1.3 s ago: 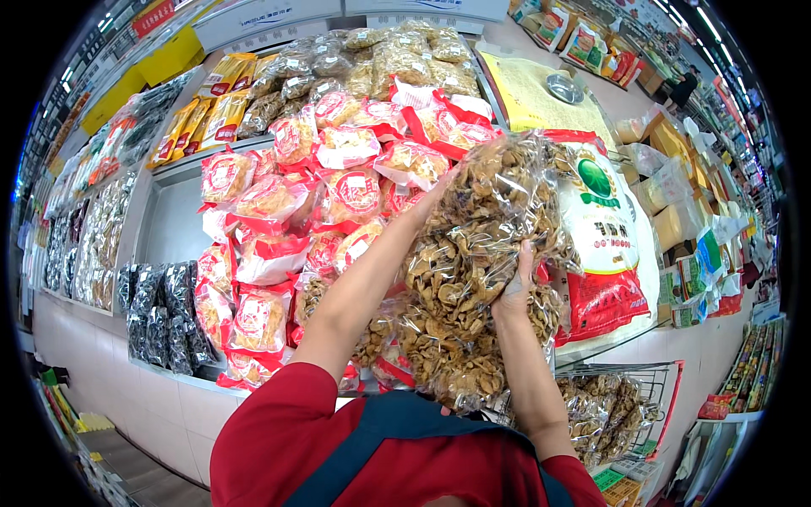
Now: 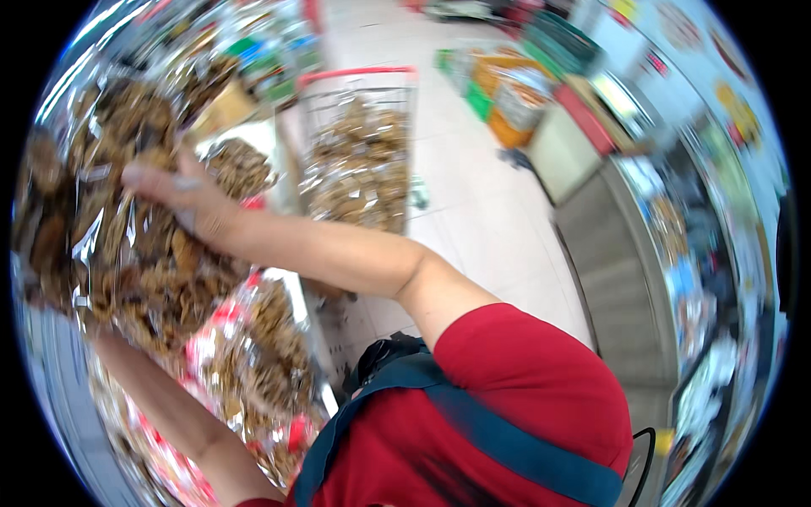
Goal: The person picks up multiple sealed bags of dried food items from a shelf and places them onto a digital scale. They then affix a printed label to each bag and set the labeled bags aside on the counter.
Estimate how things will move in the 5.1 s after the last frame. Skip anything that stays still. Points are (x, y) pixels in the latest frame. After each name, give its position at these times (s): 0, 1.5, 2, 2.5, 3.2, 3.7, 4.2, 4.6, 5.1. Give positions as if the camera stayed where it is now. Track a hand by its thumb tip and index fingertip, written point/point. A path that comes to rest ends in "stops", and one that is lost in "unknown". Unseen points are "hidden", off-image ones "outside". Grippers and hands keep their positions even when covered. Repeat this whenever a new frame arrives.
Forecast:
clear bag of dried mushrooms: (139, 203) (692, 210) (667, 192) (670, 210) (690, 205) (658, 170) (645, 115) (639, 120) (656, 103)
right hand: (143, 173)/(156, 130) (702, 220)/(697, 229) (684, 209)/(682, 222) (675, 262)/(686, 266) (695, 212)/(695, 219) (675, 170)/(666, 168) (663, 120)/(656, 122) (646, 124)/(645, 132) (663, 103)/(663, 115)

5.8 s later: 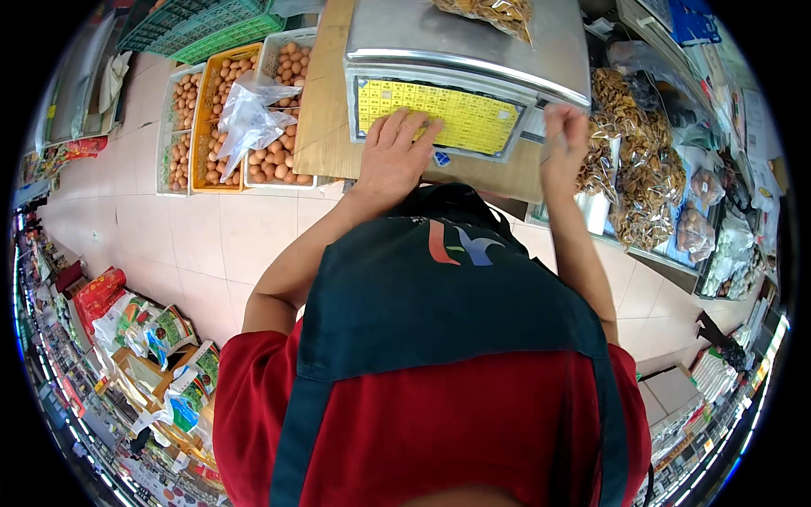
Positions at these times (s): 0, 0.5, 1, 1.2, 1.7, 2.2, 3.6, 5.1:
clear bag of dried mushrooms: (488, 13) (488, 13) (488, 13) outside (504, 11) (498, 45) (547, 186) (584, 155)
clear bag of dried mushrooms: hidden hidden hidden hidden hidden hidden (639, 165) (268, 82)
left hand: (429, 152)/(438, 123) (437, 157)/(437, 119) outside outside (510, 22)/outside (505, 79)/(479, 26) (570, 206)/(552, 156) (242, 86)/(256, 70)
right hand: (545, 108)/(550, 105) (490, 159)/(497, 148) (485, 155)/(494, 146) (486, 155)/(494, 147) (505, 145)/(502, 139) (538, 118)/(536, 122) (620, 191)/(643, 188) (427, 183)/(439, 156)

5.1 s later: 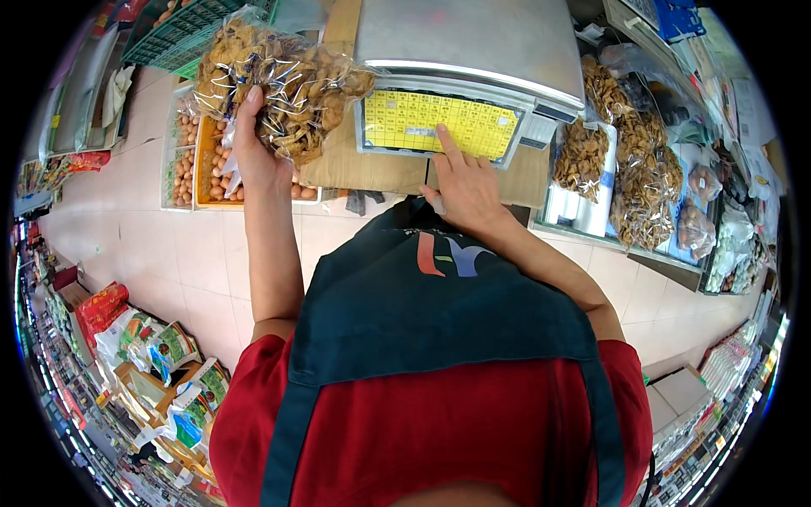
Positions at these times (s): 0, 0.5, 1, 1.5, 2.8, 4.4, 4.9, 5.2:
clear bag of dried mushrooms: (279, 89) (297, 65) (324, 64) (455, 14) (472, 12) (472, 12) (538, 39) (579, 62)
clear bag of dried mushrooms: hidden hidden hidden hidden (573, 127) outside (470, 7) (471, 14)
left hand: (253, 93)/(266, 79) (271, 67)/(281, 56) (304, 63)/(313, 55) outside (532, 82)/(506, 52) outside outside outside
right hand: (432, 190)/(442, 163) (500, 149)/(507, 139) (493, 157)/(501, 145) (497, 162)/(500, 152) (599, 141)/(612, 134) (547, 100)/(543, 99) (522, 31)/(530, 13) (584, 92)/(614, 68)

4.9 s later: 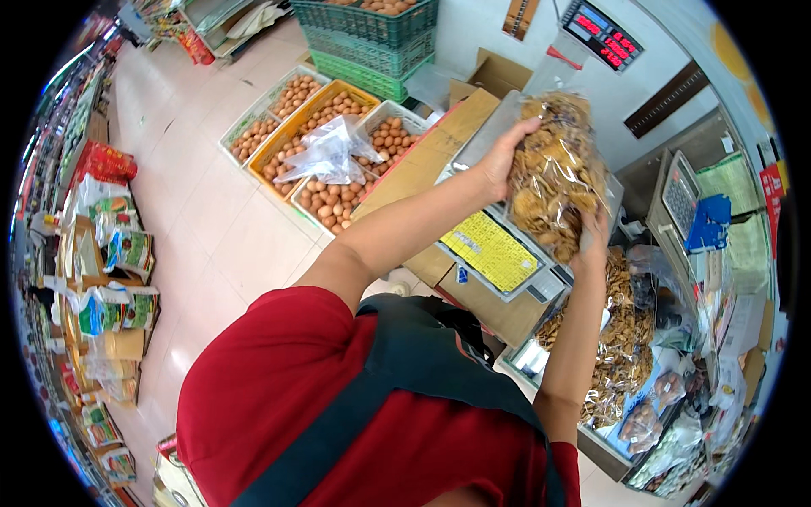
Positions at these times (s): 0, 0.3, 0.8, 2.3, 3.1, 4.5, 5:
clear bag of dried mushrooms: (586, 216) (605, 244) (623, 346) (564, 285) (546, 296) (598, 346) (598, 346)
clear bag of dried mushrooms: (555, 171) (553, 176) (568, 184) (571, 187) (571, 187) (562, 190) (586, 245)
left hand: (539, 120)/(565, 136) (537, 147)/(550, 155) (569, 157)/(546, 145) (582, 310)/(592, 270) (576, 323)/(583, 279) (566, 193)/(556, 157) (560, 282)/(574, 215)
right hand: (578, 203)/(592, 192) (597, 267)/(630, 258) (628, 342)/(620, 317) (597, 309)/(645, 297) (598, 301)/(621, 303) (547, 273)/(543, 273) (567, 277)/(620, 276)

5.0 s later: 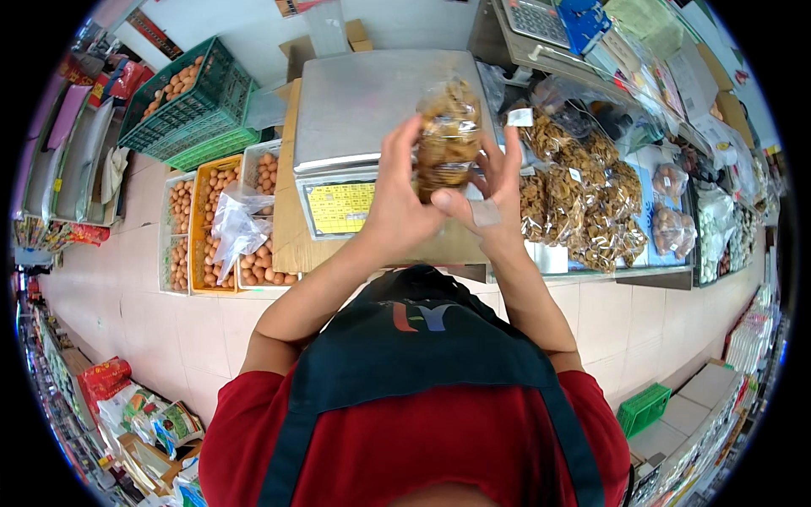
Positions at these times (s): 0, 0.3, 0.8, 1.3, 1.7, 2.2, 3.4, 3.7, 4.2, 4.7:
clear bag of dried mushrooms: (449, 137) (451, 188) (440, 165) (466, 195) (517, 229) (546, 199) (529, 204) stops
clear bag of dried mushrooms: hidden hidden hidden hidden hidden (592, 237) (358, 109) (408, 102) stops
clear bag of dried mushrooms: hidden hidden hidden hidden (625, 191) (625, 191) (627, 189) (632, 169) (433, 96) (343, 69)
left hand: (455, 188)/(415, 121) (439, 177)/(420, 135) (455, 194)/(429, 151) (470, 220)/(453, 177) (519, 179)/(511, 177) (547, 206)/(538, 172) (346, 91)/(298, 78) (519, 150)/(500, 108) (423, 90)/(408, 84) (319, 54)/(343, 47)
right hand: (454, 180)/(517, 131) (481, 188)/(498, 140) (480, 173)/(483, 179) (488, 190)/(525, 181) (567, 195)/(567, 196) (585, 253)/(599, 253) (631, 194)/(626, 195) (646, 192)/(632, 178) (519, 150)/(499, 128) (462, 187)/(458, 189)

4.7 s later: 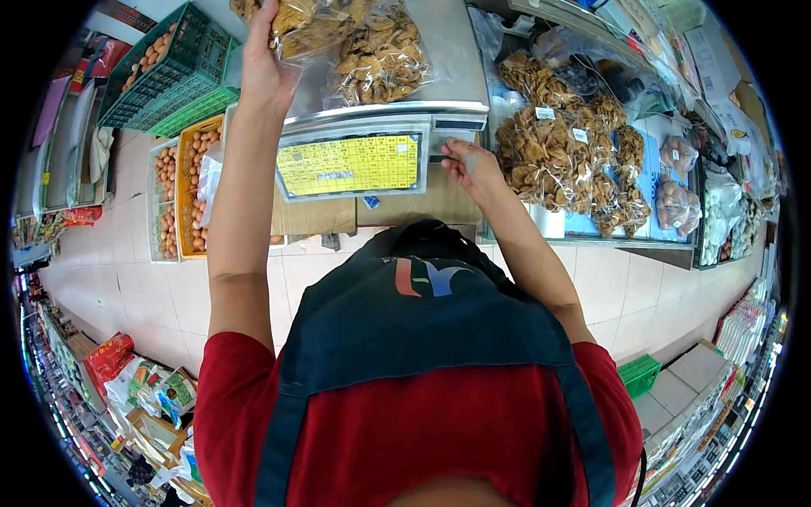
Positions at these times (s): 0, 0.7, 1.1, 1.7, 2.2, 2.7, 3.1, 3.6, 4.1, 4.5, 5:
clear bag of dried mushrooms: (380, 57) (480, 92) (541, 124) (474, 62) (483, 119) (484, 129) (510, 178) (539, 216) (607, 202) (614, 201) (603, 203)
clear bag of dried mushrooms: (304, 19) (428, 61) (368, 34) (360, 44) (360, 44) (360, 44) (360, 44) (360, 44) (360, 44) (375, 30) (380, 39)
left hand: (275, 6)/outside (394, 22)/(398, 24) (363, 33)/(361, 39) (482, 114)/(456, 74) (470, 124)/(449, 78) (491, 143)/(462, 97) (501, 171)/(477, 127) (521, 186)/(508, 156) (308, 32)/(265, 38) (355, 27)/(304, 13) (371, 26)/(328, 5)
right hand: (451, 140)/(447, 142) (509, 100)/(515, 98) (534, 138)/(563, 110) (547, 100)/(611, 78) (493, 132)/(539, 59) (512, 125)/(506, 133) (507, 150)/(538, 115) (521, 209)/(536, 170) (588, 210)/(611, 208) (571, 215)/(593, 207) (581, 131)/(580, 138)

